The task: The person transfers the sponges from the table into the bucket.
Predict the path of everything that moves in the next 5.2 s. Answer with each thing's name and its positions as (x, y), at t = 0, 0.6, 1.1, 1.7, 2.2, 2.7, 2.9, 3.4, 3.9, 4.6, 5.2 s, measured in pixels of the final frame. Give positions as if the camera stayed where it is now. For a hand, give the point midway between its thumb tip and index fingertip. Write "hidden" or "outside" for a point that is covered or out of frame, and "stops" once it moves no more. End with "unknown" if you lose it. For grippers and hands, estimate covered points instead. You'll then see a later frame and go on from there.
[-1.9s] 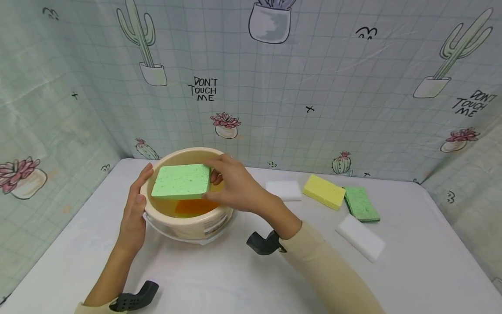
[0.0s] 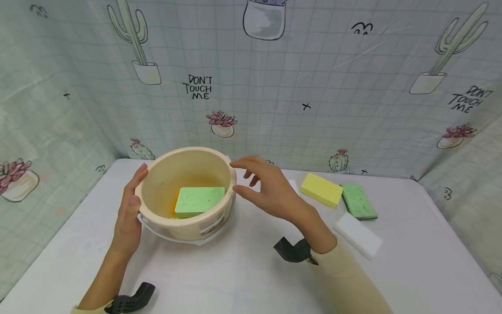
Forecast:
right hand: (231, 178) (288, 178) (320, 181) (329, 186) (332, 189) (333, 193) (334, 194) (333, 195) (334, 195) (333, 194) (331, 188)

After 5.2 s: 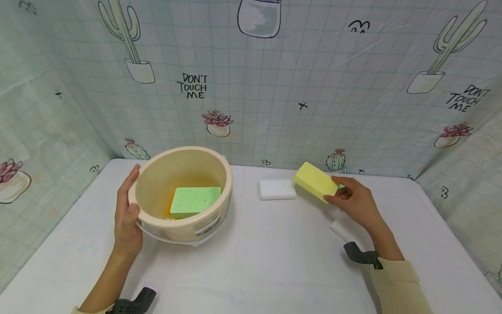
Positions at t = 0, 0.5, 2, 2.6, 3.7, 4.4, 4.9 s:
yellow sponge: (317, 182) (313, 179) (248, 160) (207, 168) (183, 191) (184, 188) (192, 199)
right hand: (328, 188) (324, 186) (264, 168) (225, 174) (198, 190) (197, 186) (198, 185)

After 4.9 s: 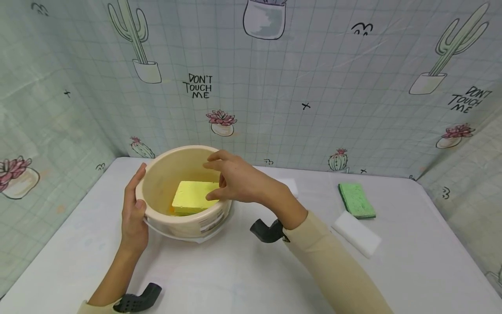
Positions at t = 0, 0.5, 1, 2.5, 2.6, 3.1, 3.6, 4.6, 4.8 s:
right hand: (204, 182) (215, 176) (244, 177) (345, 199) (349, 200) (360, 203) (359, 207) (364, 209) (364, 209)

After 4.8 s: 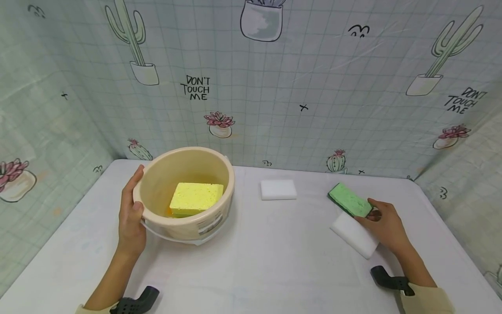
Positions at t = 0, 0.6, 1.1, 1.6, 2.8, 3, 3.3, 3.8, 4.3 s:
green sponge with dark scouring layer: (350, 201) (348, 198) (337, 190) (318, 184) (249, 165) (232, 164) (211, 169) (195, 180) (193, 187)
right hand: (362, 210) (360, 206) (350, 199) (331, 191) (265, 173) (250, 171) (230, 173) (210, 180) (203, 186)

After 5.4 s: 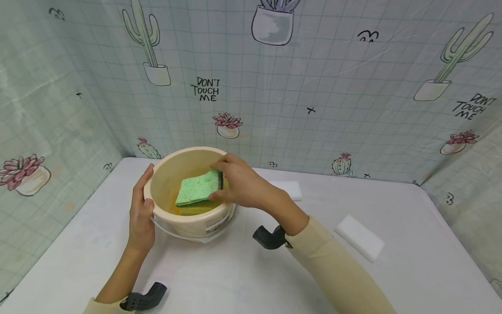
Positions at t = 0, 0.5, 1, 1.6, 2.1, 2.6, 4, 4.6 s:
right hand: (208, 183) (223, 170) (269, 173) (294, 180) (293, 186) stops

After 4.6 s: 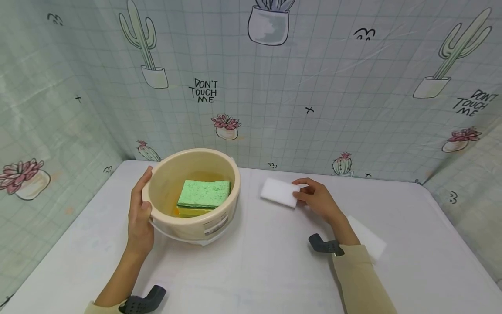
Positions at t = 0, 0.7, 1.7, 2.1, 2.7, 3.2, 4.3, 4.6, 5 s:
white sponge: (279, 193) (275, 183) (255, 153) (232, 151) (205, 152) (201, 159) (201, 174) stops
right hand: (292, 190) (289, 180) (272, 152) (248, 149) (219, 148) (214, 155) (245, 159) (273, 164) (308, 182)

